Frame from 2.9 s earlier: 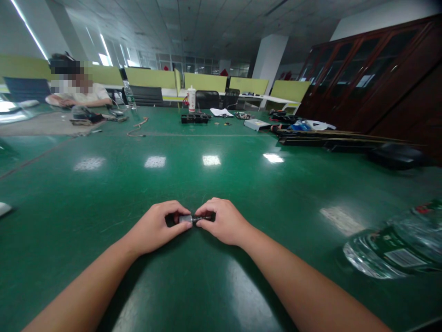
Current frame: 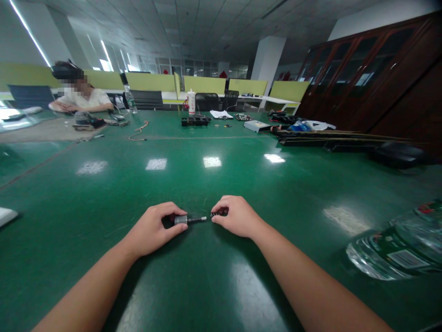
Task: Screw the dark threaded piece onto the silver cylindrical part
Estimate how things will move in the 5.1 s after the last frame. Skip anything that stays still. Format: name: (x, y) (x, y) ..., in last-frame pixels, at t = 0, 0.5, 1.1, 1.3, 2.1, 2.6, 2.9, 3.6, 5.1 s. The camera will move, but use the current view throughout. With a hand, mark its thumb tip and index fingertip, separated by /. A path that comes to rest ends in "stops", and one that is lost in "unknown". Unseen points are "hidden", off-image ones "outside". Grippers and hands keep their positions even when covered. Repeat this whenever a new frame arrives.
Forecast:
dark threaded piece: (220, 213) (215, 216) (206, 222) (206, 222) (205, 223) (205, 223) (205, 223) (207, 222) (215, 215)
right hand: (213, 218)/(211, 216) (208, 222)/(204, 218) (200, 227)/(195, 223) (200, 228)/(194, 223) (198, 230)/(193, 224) (199, 231)/(195, 225) (199, 232)/(195, 226) (200, 229)/(198, 225) (208, 220)/(205, 216)

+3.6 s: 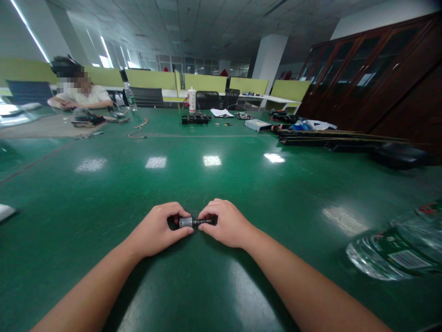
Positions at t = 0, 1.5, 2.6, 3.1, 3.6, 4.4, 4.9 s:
dark threaded piece: (207, 220) (215, 213) (207, 221) (206, 222) (206, 222) (209, 221) (213, 218)
right hand: (200, 227)/(198, 223) (208, 218)/(205, 214) (200, 228)/(195, 223) (198, 229)/(194, 224) (200, 227)/(195, 224) (202, 228)/(198, 223) (204, 225)/(203, 222)

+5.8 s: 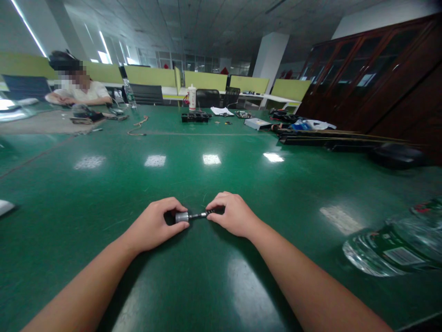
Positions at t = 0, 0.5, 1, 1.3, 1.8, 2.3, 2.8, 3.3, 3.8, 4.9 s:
dark threaded piece: (215, 210) (206, 217) (205, 218) (204, 219) (205, 218) (207, 218) (211, 215) (211, 215) (216, 211) (204, 218)
right hand: (208, 217)/(205, 212) (201, 223)/(195, 216) (197, 222)/(193, 220) (197, 226)/(193, 220) (199, 225)/(195, 220) (200, 225)/(197, 220) (204, 221)/(201, 218) (205, 220)/(201, 217) (209, 217)/(206, 214) (196, 225)/(192, 220)

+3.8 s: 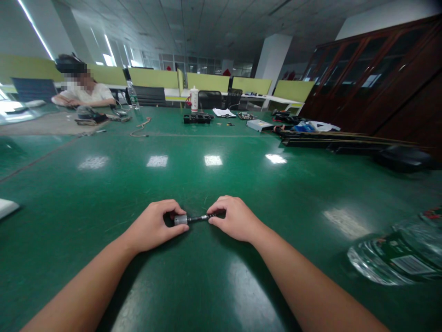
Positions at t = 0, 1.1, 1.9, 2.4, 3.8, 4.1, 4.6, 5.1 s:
dark threaded piece: (217, 214) (205, 221) (207, 220) (211, 218) (207, 220) stops
left hand: (188, 226)/(184, 221) (191, 229)/(191, 223) (191, 229)/(189, 222) (190, 227)/(188, 222) (194, 231)/(192, 223) (193, 227)/(193, 221) (192, 229)/(190, 224) (192, 230)/(189, 224)
right hand: (211, 219)/(207, 216) (198, 228)/(193, 223) (200, 226)/(194, 221) (205, 223)/(199, 219) (200, 225)/(194, 219) (199, 225)/(194, 221) stops

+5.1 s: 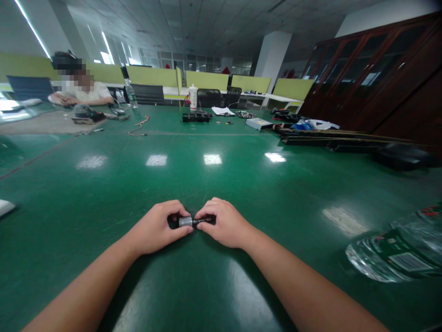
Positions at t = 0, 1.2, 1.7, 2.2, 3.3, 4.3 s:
dark threaded piece: (206, 219) (211, 216) (211, 216) (214, 213) (205, 219) (206, 221)
right hand: (198, 226)/(194, 222) (204, 223)/(199, 220) (204, 221)/(200, 219) (208, 218)/(204, 216) (196, 228)/(192, 221) (197, 228)/(195, 223)

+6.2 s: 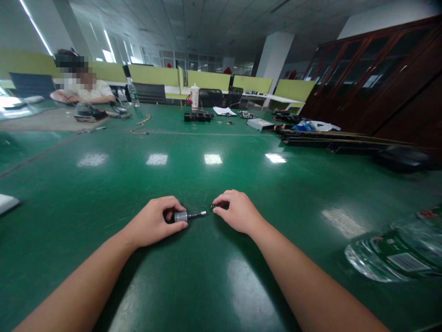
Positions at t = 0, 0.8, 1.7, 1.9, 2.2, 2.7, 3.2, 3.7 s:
dark threaded piece: (220, 205) (206, 217) (205, 218) (206, 218) (206, 218) (205, 217) (207, 217) (212, 214)
left hand: (186, 224)/(183, 218) (192, 225)/(191, 221) stops
right hand: (214, 209)/(211, 206) (198, 223)/(195, 219) (197, 223)/(193, 219) (198, 224)/(193, 220) (199, 223)/(195, 220) (198, 224)/(195, 219) (201, 222)/(197, 219) (206, 219)/(202, 215)

